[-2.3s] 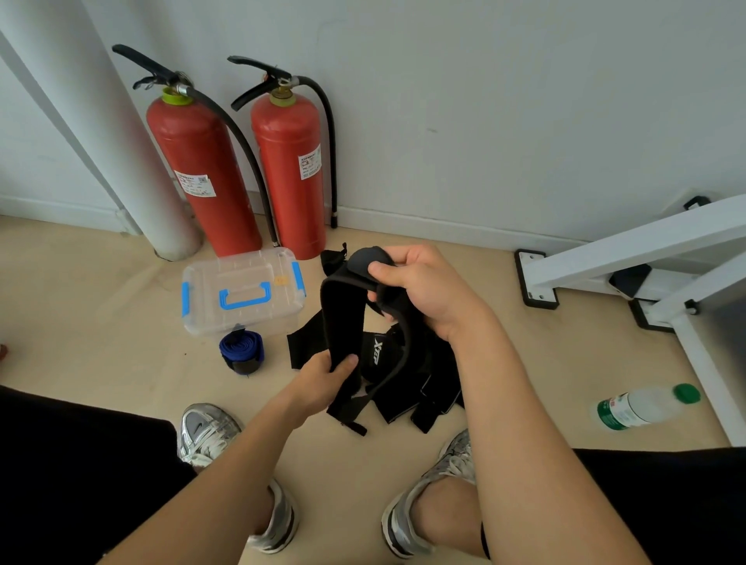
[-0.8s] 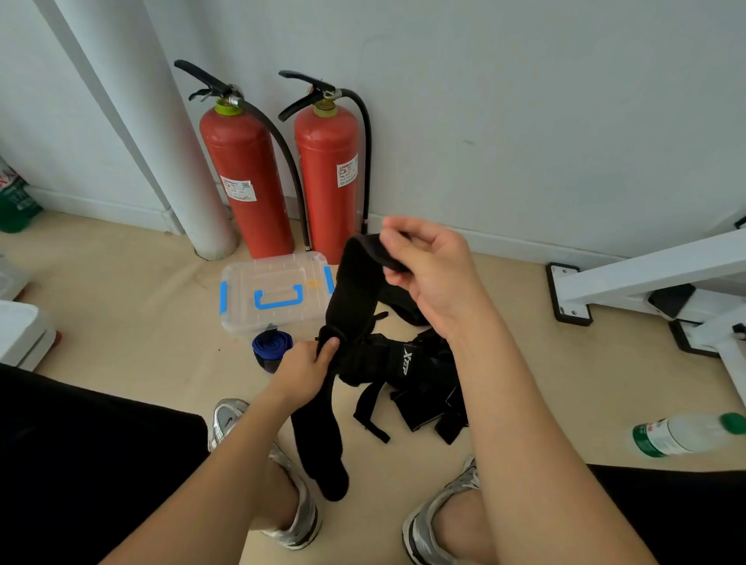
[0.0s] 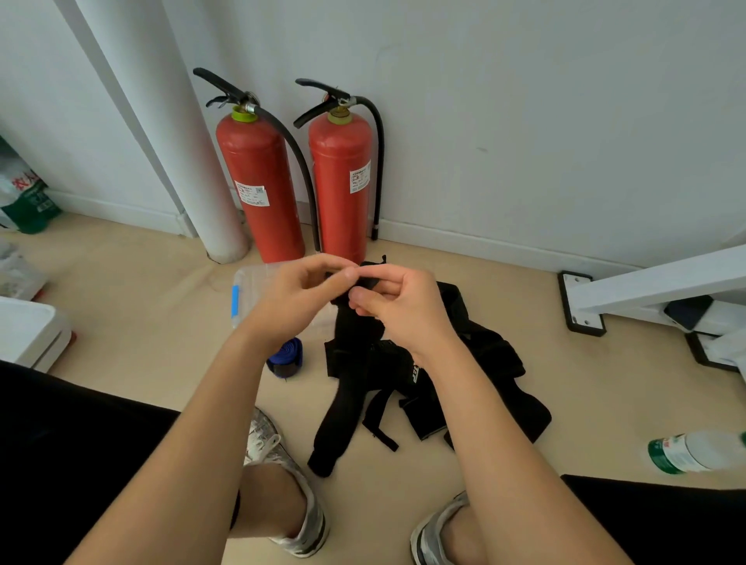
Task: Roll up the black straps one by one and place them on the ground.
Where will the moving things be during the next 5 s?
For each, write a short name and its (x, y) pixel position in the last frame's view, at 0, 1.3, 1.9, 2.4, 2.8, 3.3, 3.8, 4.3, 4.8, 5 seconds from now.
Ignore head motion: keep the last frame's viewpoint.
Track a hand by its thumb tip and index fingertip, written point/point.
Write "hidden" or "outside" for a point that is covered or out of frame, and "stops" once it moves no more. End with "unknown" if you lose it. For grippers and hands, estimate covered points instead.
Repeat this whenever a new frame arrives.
black strap with rounded velcro tab: (356, 338) (346, 313) (361, 300) (354, 300) (364, 295) (361, 293) (367, 292) (354, 276) (359, 279) (360, 279)
left hand: (351, 266)/(362, 269) (332, 253)/(355, 249) (348, 252)/(366, 242) (343, 244)/(358, 237) (356, 252)/(358, 237) (354, 242)/(360, 232) (355, 235)/(364, 223) (354, 209)/(368, 221) (352, 212)/(372, 215) (355, 233)/(369, 215)
right hand: (356, 293)/(355, 269) (365, 264)/(363, 253) (371, 253)/(378, 247) (363, 257)/(365, 245) (369, 255)/(368, 240) (373, 248)/(372, 230) (373, 243)/(374, 222) (376, 234)/(381, 207) (379, 235)/(381, 211) (380, 227)/(381, 205)

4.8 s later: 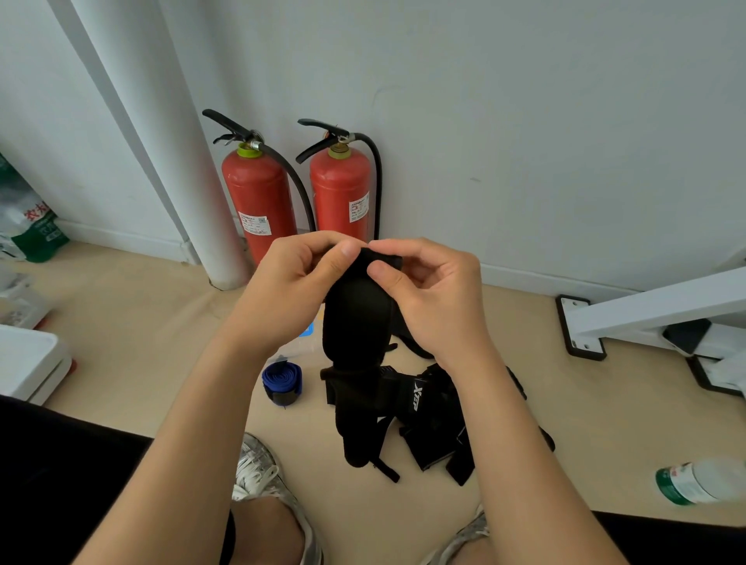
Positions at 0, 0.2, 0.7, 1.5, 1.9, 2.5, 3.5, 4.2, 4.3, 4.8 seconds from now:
black strap with rounded velcro tab: (357, 310) (358, 309) (362, 303) (371, 301) (372, 298) (371, 299) (369, 304) (378, 309) (379, 299) (395, 284)
left hand: (350, 246)/(369, 248) (353, 266)/(367, 248) (357, 256)/(373, 256) (365, 274)/(374, 263) (362, 263)/(376, 257) (362, 257)/(374, 256) (361, 269)/(364, 267) (368, 325)/(372, 296) (379, 330)/(377, 308) (389, 324)/(369, 307)
right hand: (376, 268)/(377, 244) (377, 260)/(378, 239) (380, 262)/(377, 245) (382, 273)/(380, 250) (368, 282)/(381, 250) (386, 266)/(379, 248) (373, 273)/(376, 245) (388, 300)/(376, 279) (397, 288)/(392, 302) (407, 277)/(405, 308)

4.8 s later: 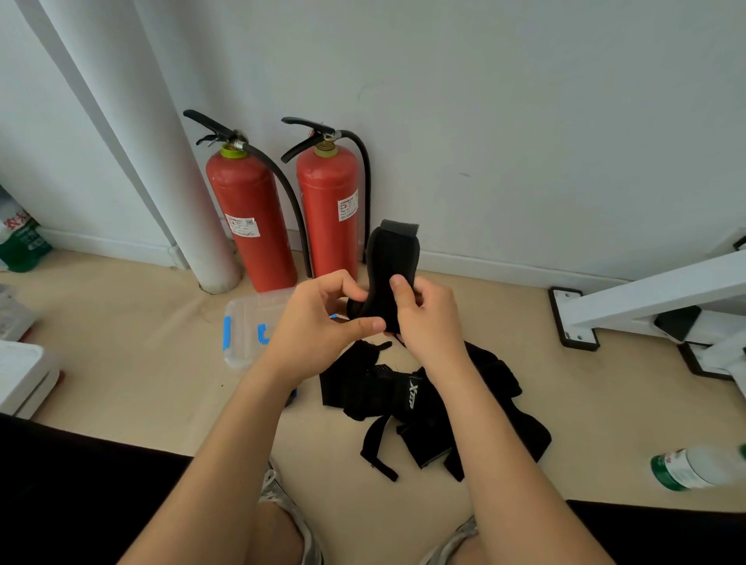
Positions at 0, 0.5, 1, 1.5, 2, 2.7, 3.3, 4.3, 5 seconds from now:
black strap with rounded velcro tab: (385, 283) (388, 271) (405, 259) (398, 262) (410, 279) (384, 294) (366, 354) (313, 378) (312, 372)
black Xtep wrap strap: (396, 394) (396, 394) (396, 394) (396, 394) (396, 394) (396, 394) (396, 394) (392, 368) (407, 364)
left hand: (380, 324)/(360, 307) (385, 288)/(390, 292) (396, 294)/(391, 307) (395, 289)/(398, 262) (396, 302)/(398, 276) (381, 313)/(377, 278) (365, 350)/(375, 342) (316, 393)/(310, 384) (309, 396)/(312, 382)
right hand: (397, 276)/(397, 307) (400, 273)/(382, 276) (415, 278)/(408, 285) (410, 275)/(401, 265) (408, 278)/(408, 271) (388, 297)/(379, 290) (366, 346)/(373, 329) (427, 382)/(429, 373) (419, 404)/(434, 373)

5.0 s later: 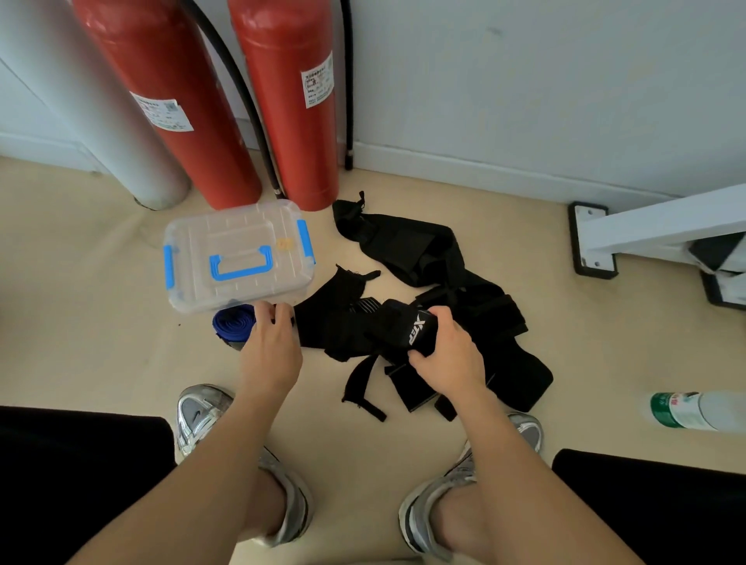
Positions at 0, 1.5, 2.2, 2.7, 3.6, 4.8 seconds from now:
black Xtep wrap strap: (402, 330) (382, 323) (412, 400) (386, 439) (345, 415) (347, 414)
left hand: (282, 341)/(284, 325) (350, 327)/(358, 316) (384, 422)/(402, 422) (359, 447)/(361, 419) (346, 397)/(353, 393) (371, 383)/(356, 405)
right hand: (411, 349)/(430, 314) (430, 351)/(437, 327) (439, 314)/(428, 313) (416, 371)/(398, 324) (470, 372)/(512, 382) (439, 420)/(452, 364)

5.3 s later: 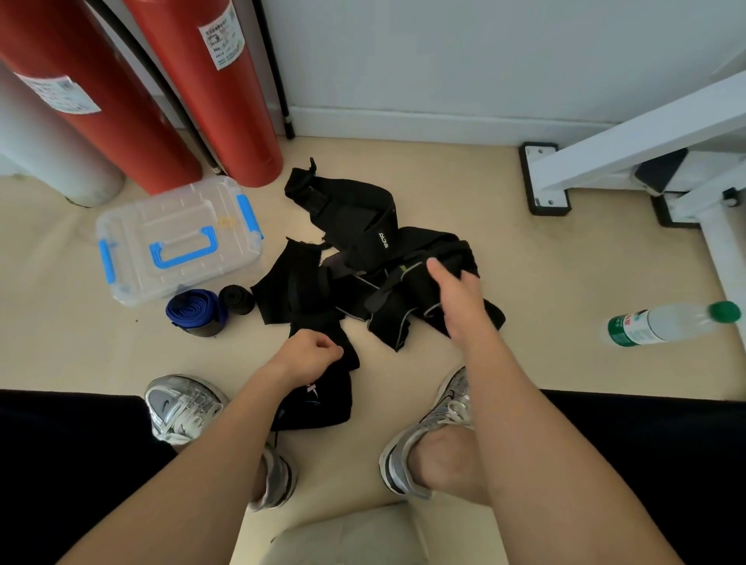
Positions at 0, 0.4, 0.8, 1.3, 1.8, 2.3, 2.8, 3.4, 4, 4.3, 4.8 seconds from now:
black Xtep wrap strap: (317, 390) (318, 389) (323, 385) (325, 384) (315, 392) (313, 403) (316, 404) (304, 399) (300, 385) (297, 382) (284, 382)
black Xtep wrap strap: (490, 315) (475, 316) (462, 317) (455, 324) (377, 261) (379, 278) (378, 278) (389, 259) (417, 135) (368, 184) (329, 215)
black strap with grey trim and yellow lettering: (406, 297) (407, 298) (373, 370) stops
left hand: (342, 347)/(340, 359) (331, 347)/(343, 353) (332, 333)/(346, 339) (339, 335)/(352, 341) (305, 356)/(324, 355) (315, 374)/(332, 351) (330, 371)/(322, 341) (315, 345)/(305, 347) (330, 302)/(332, 304) (338, 258)/(273, 230) (327, 266)/(307, 292)
right hand: (427, 264)/(430, 264) (420, 262)/(405, 258) (475, 319)/(484, 299) (461, 352)/(486, 325) (340, 329)/(328, 258) (368, 325)/(363, 317) (389, 298)/(407, 292) (423, 258)/(417, 261) (460, 130)/(434, 123) (420, 166)/(382, 174) (347, 172)/(314, 198)

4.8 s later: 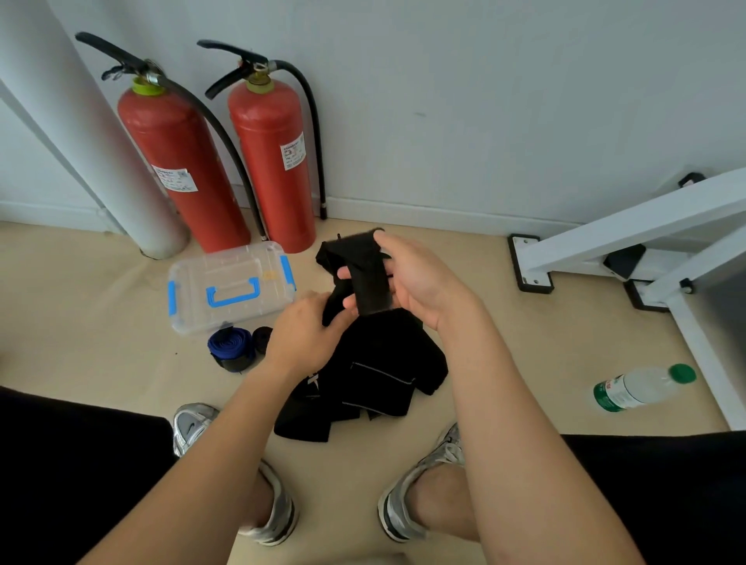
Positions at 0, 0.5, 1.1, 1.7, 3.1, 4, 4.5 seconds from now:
black Xtep wrap strap: (310, 394) (307, 388) (272, 343) (263, 330) (251, 361) (285, 297) (335, 191)
black Xtep wrap strap: (359, 266) (347, 288) (303, 284) (297, 265) (299, 308) (366, 216) (412, 57)
black strap with grey trim and yellow lettering: (382, 370) (382, 370) (368, 353) (367, 344) (412, 315) (423, 316) (423, 316)
plain black strap with thumb loop: hidden hidden (436, 308) (455, 303) stops
left hand: (353, 304)/(335, 324) (340, 315)/(346, 290) (310, 264)/(320, 264) (291, 237)/(306, 242) (286, 322)/(304, 305) (320, 224)/(323, 244) (323, 87)/(329, 81)
right hand: (376, 236)/(351, 253) (341, 324)/(350, 300) (388, 346)/(387, 293) (330, 366)/(333, 339) (396, 372)/(395, 349) (360, 219)/(339, 205) outside

